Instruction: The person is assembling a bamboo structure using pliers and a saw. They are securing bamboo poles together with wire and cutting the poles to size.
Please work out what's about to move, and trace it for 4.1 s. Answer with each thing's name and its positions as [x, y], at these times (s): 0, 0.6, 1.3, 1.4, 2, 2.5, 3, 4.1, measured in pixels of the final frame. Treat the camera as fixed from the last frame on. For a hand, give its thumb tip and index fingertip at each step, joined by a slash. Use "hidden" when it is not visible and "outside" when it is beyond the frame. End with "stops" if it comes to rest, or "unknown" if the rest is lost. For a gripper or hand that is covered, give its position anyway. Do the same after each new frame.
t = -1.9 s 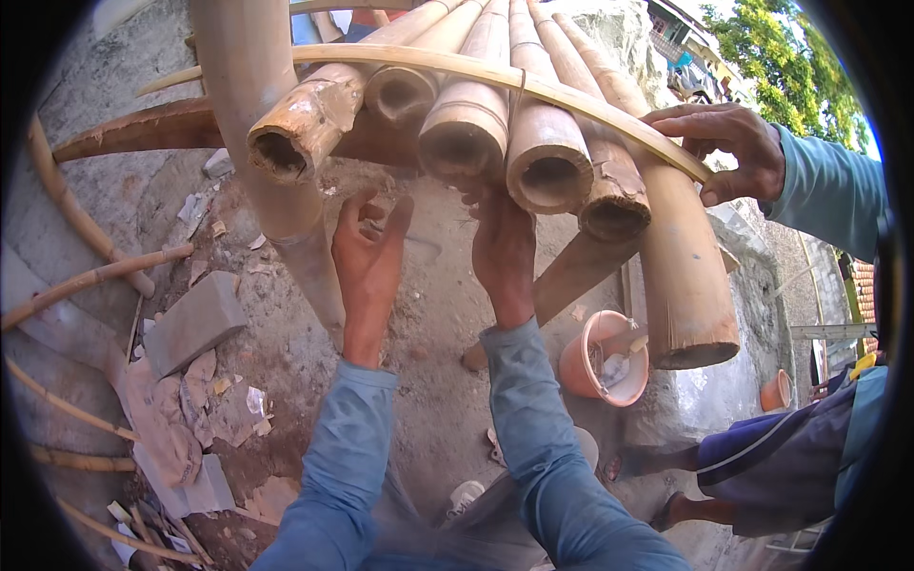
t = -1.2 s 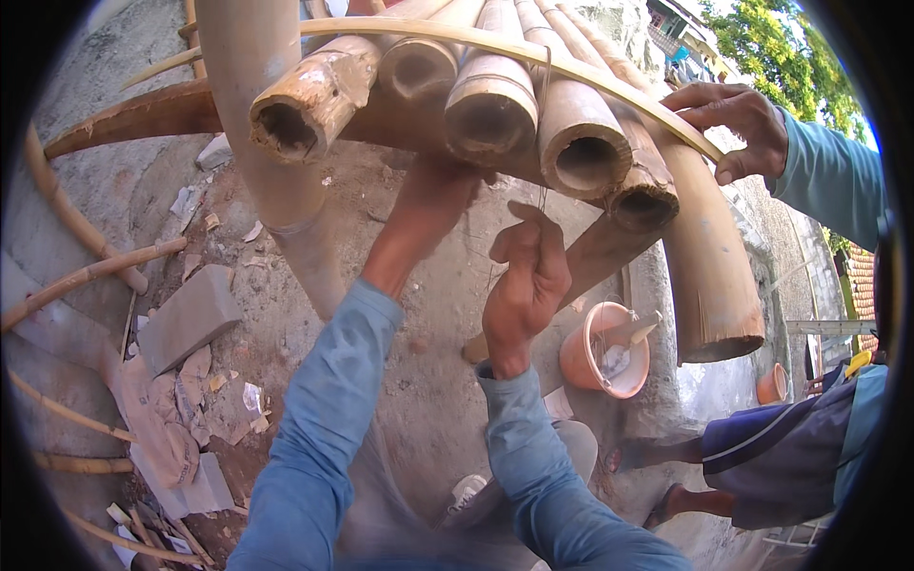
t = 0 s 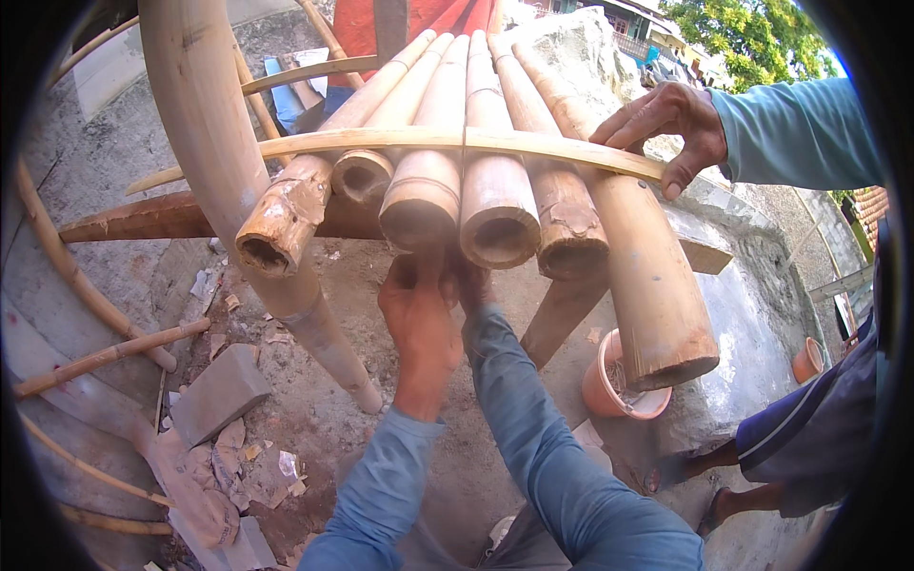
black metal pincer pliers: hidden hidden hidden [587, 506] [587, 506] [587, 506] [587, 506] [590, 535]
thin dark tie wire: [460, 254] [453, 290] [403, 246] [406, 247] [432, 255] hidden hidden [444, 245]
left hand: [433, 246]/[435, 254] [444, 245]/[441, 234] [389, 235]/[407, 217] [379, 233]/[393, 220] [452, 242]/[447, 229] [365, 206]/[363, 204] [373, 194]/[370, 182] [433, 255]/[446, 266]
right hand: [681, 219]/[608, 151] [667, 194]/[602, 147] [532, 460]/[525, 460] [538, 463]/[531, 463] [551, 426]/[542, 424] [493, 509]/[487, 507] [563, 504]/[568, 498] [594, 549]/[603, 550]

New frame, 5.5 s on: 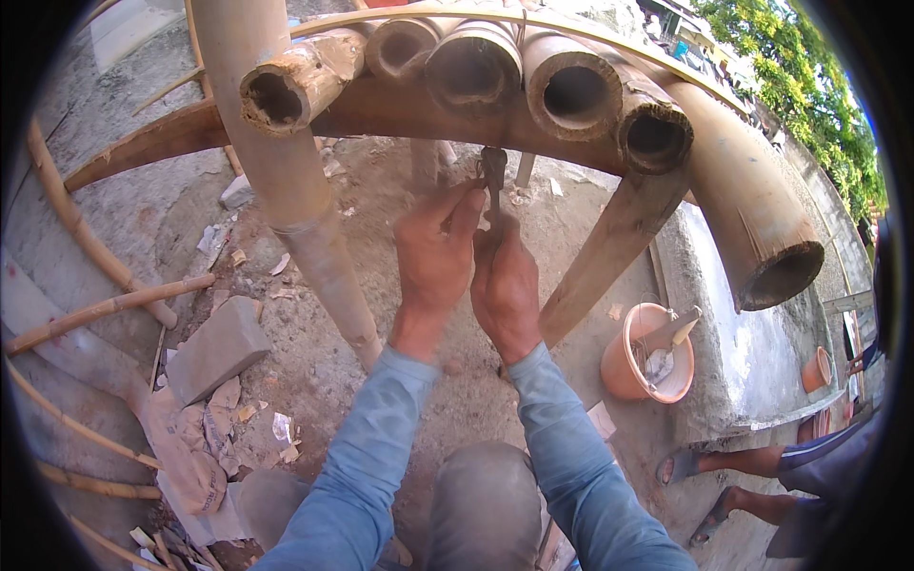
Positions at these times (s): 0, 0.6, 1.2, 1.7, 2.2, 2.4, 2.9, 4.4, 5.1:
black metal pincer pliers: [494, 193] [507, 193] [507, 197] [492, 193] [486, 205] [480, 227] [501, 213] [473, 231] [485, 257]
thin dark tie wire: [480, 168] [482, 170] [480, 171] [478, 174] [477, 170] [502, 184] [516, 194] [504, 184] [504, 184]
left hand: [477, 196]/[476, 185] [479, 200]/[479, 184] [476, 202]/[474, 186] [470, 206]/[470, 184] [479, 206]/[469, 188] [496, 210]/[486, 203] [518, 217]/[509, 203] [244, 109]/[262, 51] [232, 106]/[240, 57]
right hand: [481, 238]/[494, 214] [491, 228]/[507, 198] [501, 234]/[512, 192] [489, 228]/[503, 190] [462, 221]/[464, 218] [473, 228]/[455, 244] [482, 260]/[496, 240] [458, 258]/[459, 249] [466, 301]/[461, 282]

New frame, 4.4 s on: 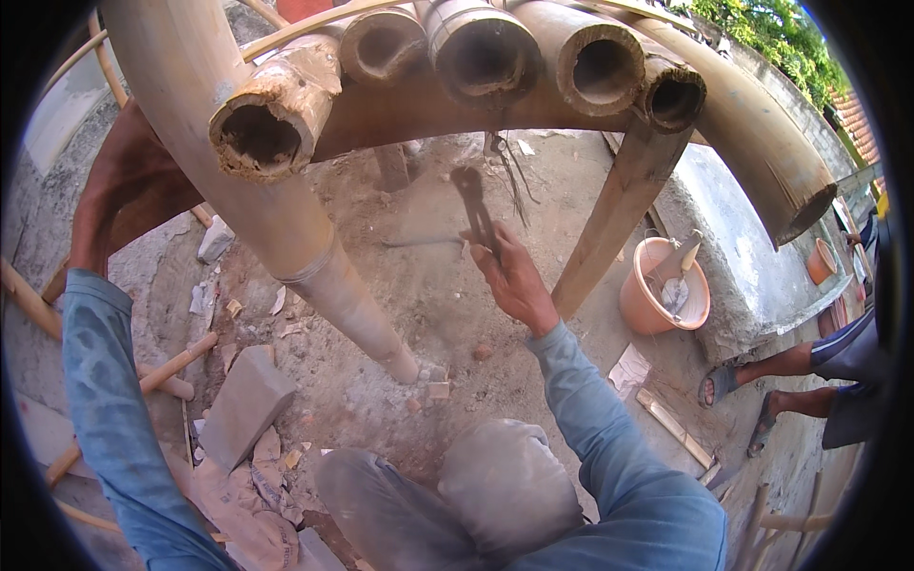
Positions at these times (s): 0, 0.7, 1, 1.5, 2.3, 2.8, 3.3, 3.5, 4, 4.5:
black metal pincer pliers: [478, 217] [492, 243] [534, 229] [656, 246] [560, 194] [541, 190] [505, 188] [509, 193] [494, 204] [495, 222]
thin dark tie wire: [507, 168] [507, 168] [507, 168] [507, 168] [507, 168] [500, 191] [481, 163] [487, 172] hidden hidden
left hand: [199, 160]/[200, 93] [184, 161]/[177, 107] [181, 172]/[181, 96] [186, 157]/[178, 92] [485, 151]/[482, 128] [505, 155]/[509, 148] [487, 176]/[477, 174] [495, 181]/[479, 178] [519, 177]/[522, 183] [532, 177]/[521, 205]
right hand: [469, 248]/[464, 237] [489, 289]/[478, 271] [524, 269]/[521, 233] [599, 270]/[604, 218] [552, 245]/[548, 215] [546, 249]/[551, 187] [520, 245]/[521, 193] [495, 228]/[498, 229] [469, 266]/[467, 267] [488, 305]/[477, 317]

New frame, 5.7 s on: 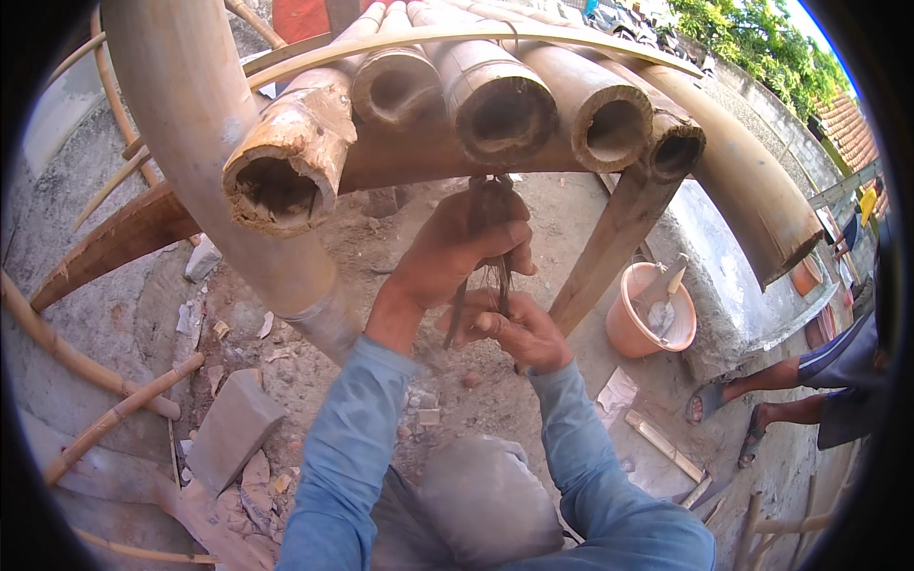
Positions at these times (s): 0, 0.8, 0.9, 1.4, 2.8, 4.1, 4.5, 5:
black metal pincer pliers: [484, 257] [494, 229] [497, 224] [491, 262] [544, 242] [548, 260] [535, 249] [499, 249]
thin dark tie wire: [498, 243] hidden hidden hidden [497, 188] [488, 225] stops
left hand: [528, 231]/[522, 222] [520, 218]/[502, 207] [527, 210]/[498, 203] [527, 210]/[506, 204] [246, 374]/[283, 338] [194, 226]/[179, 130] [285, 364]/[255, 317] [487, 256]/[481, 234]
right hand: [484, 311]/[453, 308] [475, 331]/[484, 308] [475, 322]/[476, 300] [500, 311]/[462, 308] [569, 311]/[581, 304] [562, 325]/[562, 311] [528, 320]/[510, 307] [507, 316]/[503, 285]

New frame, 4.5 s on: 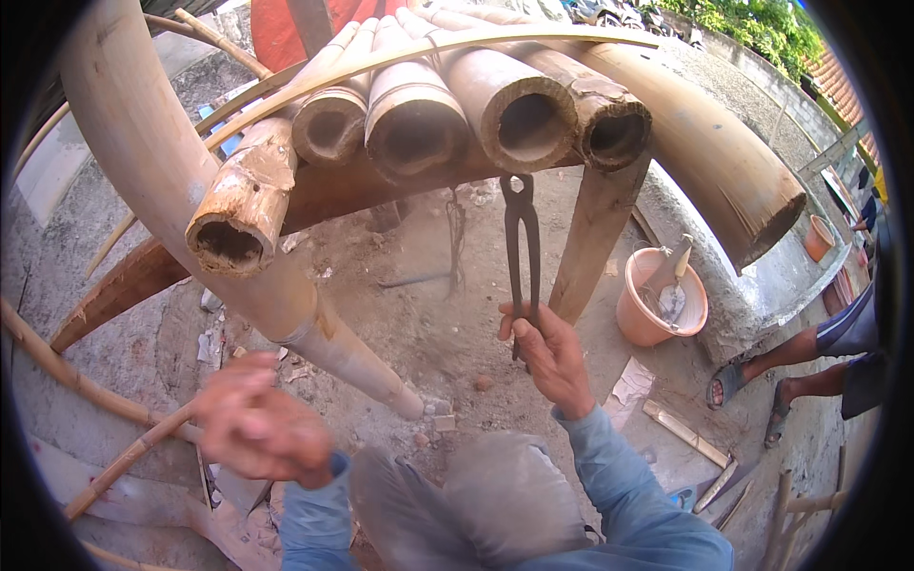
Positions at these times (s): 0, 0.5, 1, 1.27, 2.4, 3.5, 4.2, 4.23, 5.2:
black metal pincer pliers: [521, 250] [487, 254] [492, 254] [494, 251] [493, 243] [480, 247] [451, 267] [455, 270] [471, 256]
thin dark tie wire: [456, 233] [458, 232] [461, 230] [461, 227] [462, 223] [478, 240] hidden hidden [477, 255]
left hand: [276, 377]/[248, 339] [464, 264]/[460, 243] [466, 264]/[466, 245] [466, 264]/[466, 243] [470, 268]/[468, 244] [465, 263]/[464, 245] [487, 232]/[482, 237] [489, 229]/[484, 234] [458, 211]/[482, 194]
right hand: [519, 321]/[503, 309] [501, 318]/[495, 289] [506, 323]/[499, 292] [509, 322]/[503, 290] [502, 313]/[508, 301] [475, 304]/[472, 317] [432, 333]/[412, 335] [438, 336]/[422, 332] [494, 309]/[478, 297]

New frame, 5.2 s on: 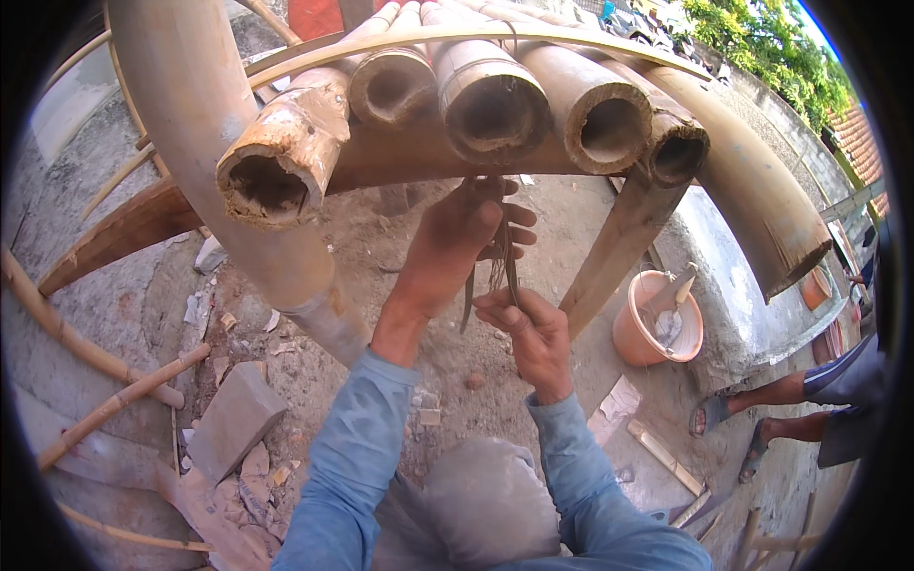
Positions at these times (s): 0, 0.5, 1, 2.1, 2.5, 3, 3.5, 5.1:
black metal pincer pliers: [491, 250] [509, 243] [496, 248] [493, 222] [500, 211] [497, 204] [475, 255] [537, 447]
thin dark tie wire: [498, 250] [500, 257] [505, 269] hidden hidden hidden [509, 213] hidden
left hand: [493, 201]/[511, 188] [525, 232]/[529, 200] [538, 234]/[525, 209] [508, 210]/[493, 210] [525, 210]/[501, 196] [514, 195]/[499, 203] [233, 356]/[230, 315] unknown
right hand: [506, 307]/[489, 293] [516, 300]/[511, 279] [513, 298]/[492, 289] [424, 309]/[441, 286] [472, 283]/[475, 250] [475, 266]/[479, 236] [475, 295]/[465, 266] [686, 398]/[682, 394]

